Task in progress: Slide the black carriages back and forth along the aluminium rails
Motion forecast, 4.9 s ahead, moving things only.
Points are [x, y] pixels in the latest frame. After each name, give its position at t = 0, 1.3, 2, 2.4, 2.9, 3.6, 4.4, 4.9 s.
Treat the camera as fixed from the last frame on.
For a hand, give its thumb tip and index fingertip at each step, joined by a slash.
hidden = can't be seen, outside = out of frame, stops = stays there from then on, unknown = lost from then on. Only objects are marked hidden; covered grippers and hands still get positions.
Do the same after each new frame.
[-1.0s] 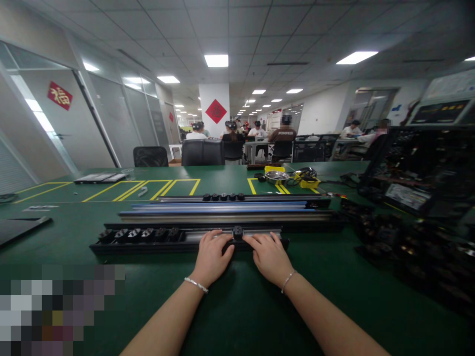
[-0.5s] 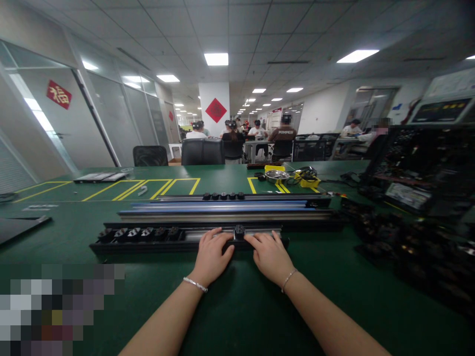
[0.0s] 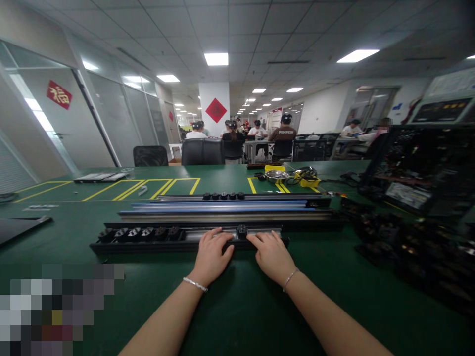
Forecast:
black carriage: [242, 232] [249, 231] [252, 231] [254, 231] [256, 231] [265, 231] [271, 232] [276, 232]
right hand: [260, 250]/[247, 237] [268, 249]/[254, 236] [269, 249]/[256, 237] [270, 247]/[258, 237] [272, 246]/[260, 237] [264, 234]/[268, 227] [269, 233]/[271, 227] [274, 233]/[274, 227]

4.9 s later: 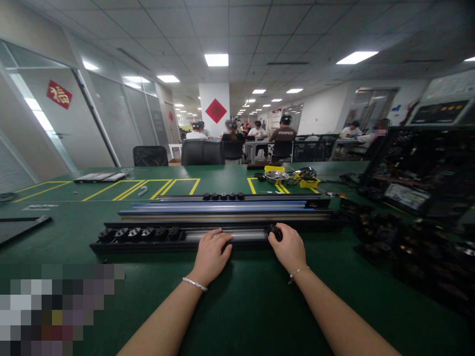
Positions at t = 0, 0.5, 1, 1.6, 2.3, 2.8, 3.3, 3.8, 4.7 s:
black carriage: [275, 232] [278, 232] [282, 232] [301, 231] hidden hidden hidden hidden hidden
black carriage: [174, 233] [174, 233] [174, 233] [174, 233] [174, 233] [175, 232] [177, 230] [182, 230] [187, 231]
left hand: [230, 245]/[233, 238] [230, 245]/[234, 238] [229, 245]/[233, 238] [229, 245]/[233, 238] [220, 240]/[224, 232] [187, 229]/[176, 219] [184, 231]/[183, 223] [186, 232]/[179, 222] [193, 232]/[185, 225]
right hand: [274, 233]/[274, 227] [276, 233]/[277, 226] [279, 233]/[280, 227] [296, 230]/[298, 227] [341, 235]/[343, 231] [276, 238]/[274, 234] [272, 242]/[274, 242] stops

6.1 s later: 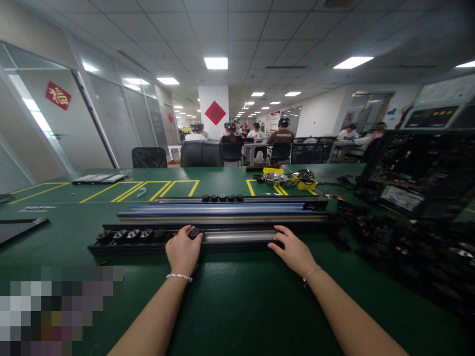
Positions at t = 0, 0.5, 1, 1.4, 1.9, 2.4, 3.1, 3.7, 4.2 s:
black carriage: [194, 233] [197, 233] [201, 234] [201, 233] [203, 233] [203, 233] [205, 234] [206, 234] [210, 234]
left hand: [199, 233]/[191, 227] [202, 233]/[194, 226] [206, 234]/[198, 227] [207, 234]/[200, 228] [208, 234]/[202, 228] [209, 234]/[202, 227] [210, 235]/[203, 228] [206, 235]/[203, 227] [211, 235]/[208, 228]

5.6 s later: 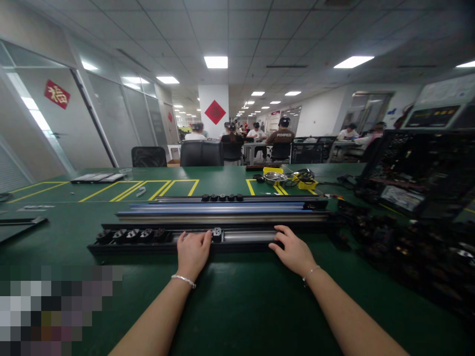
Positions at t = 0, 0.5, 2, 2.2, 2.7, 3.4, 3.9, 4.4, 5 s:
black carriage: [217, 234] [219, 235] [230, 235] [231, 235] [235, 235] [239, 234] [245, 234] [249, 234] [254, 234]
left hand: [210, 233]/[211, 239] [213, 234]/[214, 240] [224, 239]/[224, 244] [225, 240]/[227, 243] [229, 244]/[233, 241] [231, 249]/[234, 241] stops
right hand: [272, 244]/[274, 245] [272, 245]/[276, 245] [255, 256]/[242, 238] [255, 256]/[241, 239] [254, 255]/[242, 240] [255, 253]/[244, 241] [258, 250]/[248, 241] [259, 247]/[253, 241] [254, 237]/[258, 226]

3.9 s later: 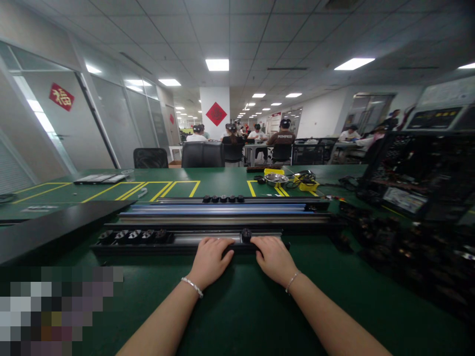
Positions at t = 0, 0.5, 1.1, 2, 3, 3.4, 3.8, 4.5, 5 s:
black carriage: [246, 235] [250, 235] [256, 235] [265, 235] [275, 235] [280, 235] [284, 234] [320, 233] [334, 242]
left hand: [232, 251]/[235, 243] [232, 250]/[235, 243] [232, 252]/[235, 243] [229, 251]/[234, 243] [228, 250]/[233, 243] [226, 247]/[229, 243] [224, 242]/[226, 245] [219, 240]/[222, 241] [194, 232]/[194, 225]
right hand: [259, 252]/[249, 242] [260, 249]/[254, 242] [255, 239]/[259, 227] [262, 236]/[265, 230] [273, 236]/[274, 229] [277, 235]/[279, 229] [280, 235]/[283, 230] [311, 233]/[317, 232] [325, 243]/[333, 243]

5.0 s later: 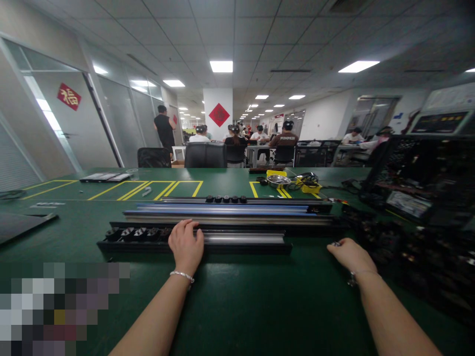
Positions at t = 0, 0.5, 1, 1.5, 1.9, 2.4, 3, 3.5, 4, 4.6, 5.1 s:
black carriage: [165, 233] hidden hidden hidden hidden [171, 231] [173, 232] [177, 232] [181, 232] [187, 232] [190, 232]
left hand: [198, 230]/[198, 224] [178, 229]/[175, 222] [173, 231]/[170, 225] [171, 232]/[171, 225] [173, 232]/[172, 225] [176, 233]/[166, 226] [178, 233]/[170, 225] [180, 232]/[173, 225] [185, 233]/[179, 225] [191, 233]/[185, 226] [193, 233]/[188, 225]
right hand: [328, 245]/[335, 246] [322, 235]/[319, 228] [271, 250]/[268, 242] unknown

